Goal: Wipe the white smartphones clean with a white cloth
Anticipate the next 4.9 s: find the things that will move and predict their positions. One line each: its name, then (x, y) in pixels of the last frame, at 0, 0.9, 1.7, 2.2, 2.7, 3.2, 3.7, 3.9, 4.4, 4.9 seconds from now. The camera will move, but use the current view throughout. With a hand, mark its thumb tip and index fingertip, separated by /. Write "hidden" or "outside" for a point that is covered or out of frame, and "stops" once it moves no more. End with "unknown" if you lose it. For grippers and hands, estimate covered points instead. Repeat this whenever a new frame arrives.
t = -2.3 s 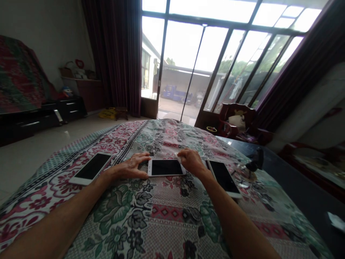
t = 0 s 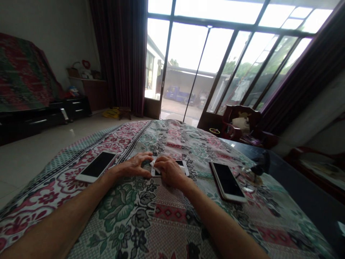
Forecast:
small white cloth: (155, 165) (165, 178) (181, 163) (177, 164) (182, 170) (182, 161) (164, 160) (157, 163) (155, 172) (162, 180)
right hand: (160, 168)/(152, 169) (175, 173)/(164, 178) (185, 164)/(179, 167) (185, 165)/(174, 167) (189, 169)/(181, 171) (187, 161)/(180, 161) (169, 164)/(162, 165) (162, 166)/(155, 169) (163, 173)/(154, 176) (174, 177)/(162, 181)

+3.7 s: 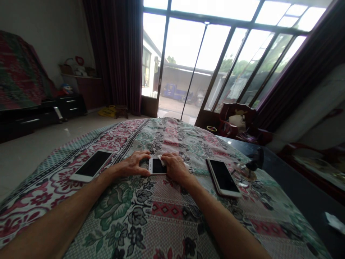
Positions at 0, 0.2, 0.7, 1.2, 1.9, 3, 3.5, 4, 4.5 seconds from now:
white smartphone: (167, 166) (167, 166) (168, 166) (167, 166) (167, 167) (167, 167) (164, 163) (161, 166) (154, 164)
small white cloth: (161, 158) (154, 161) (152, 170) (159, 178) (165, 172) (176, 156) (181, 155) (181, 154) (178, 157)
left hand: (148, 174)/(151, 160) (148, 174)/(151, 159) (146, 174)/(151, 161) (146, 173)/(151, 159) (148, 176)/(152, 159) (153, 178)/(159, 160) (150, 172)/(155, 158) (157, 173)/(159, 157) (151, 171)/(154, 156)
right hand: (166, 162)/(160, 163) (159, 164)/(153, 167) (160, 171)/(151, 174) (171, 175)/(159, 179) (175, 170)/(166, 174) (180, 156)/(172, 154) (186, 154)/(179, 152) (186, 156)/(179, 154) (182, 158)/(176, 155)

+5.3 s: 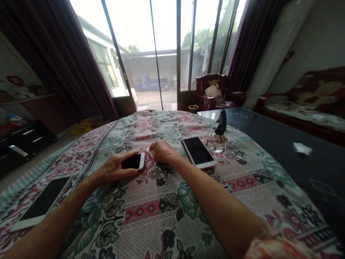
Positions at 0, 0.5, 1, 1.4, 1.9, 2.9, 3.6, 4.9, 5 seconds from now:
white smartphone: (129, 163) (125, 158) (120, 158) (125, 161) (123, 159) (121, 154) (123, 157) stops
small white cloth: (150, 152) (143, 148) (133, 155) (139, 153) (140, 149) (149, 165) (150, 166) (147, 155) (147, 154)
left hand: (137, 169)/(141, 152) (133, 164)/(136, 149) (128, 164)/(130, 150) (133, 166)/(135, 152) (132, 165)/(135, 150) (130, 160)/(130, 146) (132, 163)/(132, 148) (132, 162)/(129, 149) (134, 163)/(130, 150)
right hand: (154, 154)/(149, 153) (148, 149)/(142, 147) (140, 157)/(133, 157) (143, 154)/(138, 153) (143, 151)/(138, 151) (139, 155)/(136, 157) (141, 155)/(137, 156) unknown

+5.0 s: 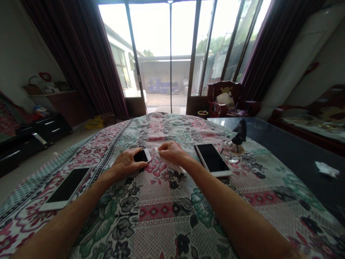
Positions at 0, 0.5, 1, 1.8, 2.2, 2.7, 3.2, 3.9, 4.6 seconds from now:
white smartphone: (137, 157) (132, 162) (142, 158) (145, 161) (147, 160) (148, 159) (152, 159) (152, 161) (150, 165)
small white cloth: (161, 155) (158, 150) (159, 154) (151, 160) (159, 152) (158, 155) (158, 152) (157, 150) (156, 157)
left hand: (147, 162)/(144, 149) (121, 177)/(129, 154) (135, 170)/(137, 153) (138, 176)/(145, 156) (136, 172)/(145, 154) (141, 174)/(147, 153) (138, 171)/(148, 162) (149, 171)/(144, 164) (140, 171)/(152, 155)
right hand: (161, 156)/(157, 156) (163, 154)/(158, 155) (163, 155)/(158, 156) (156, 164)/(150, 167) (164, 154)/(160, 157) (162, 157)/(158, 160) (162, 153)/(157, 153) (164, 152)/(156, 151) (164, 157)/(156, 157)

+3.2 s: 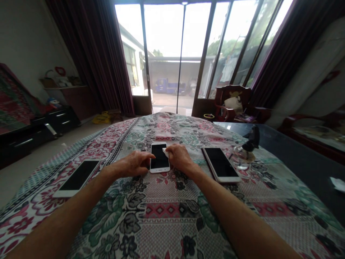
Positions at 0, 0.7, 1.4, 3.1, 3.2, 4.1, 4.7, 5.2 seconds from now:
white smartphone: (160, 158) (159, 160) (156, 164) (155, 161) stops
small white cloth: (165, 152) (164, 150) (164, 156) (165, 154) (162, 155) (156, 159) (168, 156) (168, 155)
left hand: (146, 169)/(155, 160) (156, 169)/(151, 162) (146, 168)/(159, 154) (149, 170)/(150, 158) (149, 170)/(149, 158) (150, 172)/(150, 157) (143, 170)/(148, 155) (140, 170)/(148, 151)
right hand: (170, 153)/(164, 152) (171, 152)/(163, 151) (171, 157)/(163, 156) (170, 154)/(166, 158) (166, 158)/(162, 163) (162, 159)/(155, 161) (173, 158)/(167, 157) (173, 157)/(170, 161)

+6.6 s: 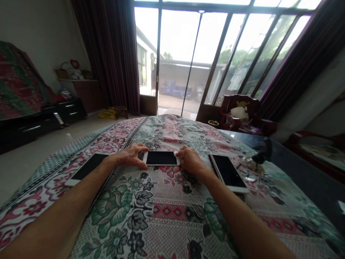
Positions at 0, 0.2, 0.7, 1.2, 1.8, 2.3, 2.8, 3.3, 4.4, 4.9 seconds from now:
white smartphone: (162, 158) (161, 158) (161, 158) (163, 157) (171, 160) stops
small white cloth: (177, 156) (175, 165) (168, 167) (170, 153) (181, 150) (166, 156) (176, 154) (174, 153) (163, 168) (164, 164)
left hand: (146, 167)/(150, 152) (146, 166)/(150, 151) (147, 166)/(150, 152) (150, 167)/(152, 152) (156, 171)/(159, 153) (154, 170)/(158, 155) (154, 170)/(159, 154) (155, 169)/(159, 156) (151, 169)/(158, 156) (156, 170)/(160, 156)
right hand: (182, 158)/(177, 162) (181, 165)/(181, 171) (174, 165)/(170, 170) (173, 157)/(167, 158) (185, 151)/(178, 150) (170, 161)/(163, 160) (181, 153)/(171, 151) (180, 157)/(172, 157) (173, 166)/(160, 171) (172, 162)/(163, 164)

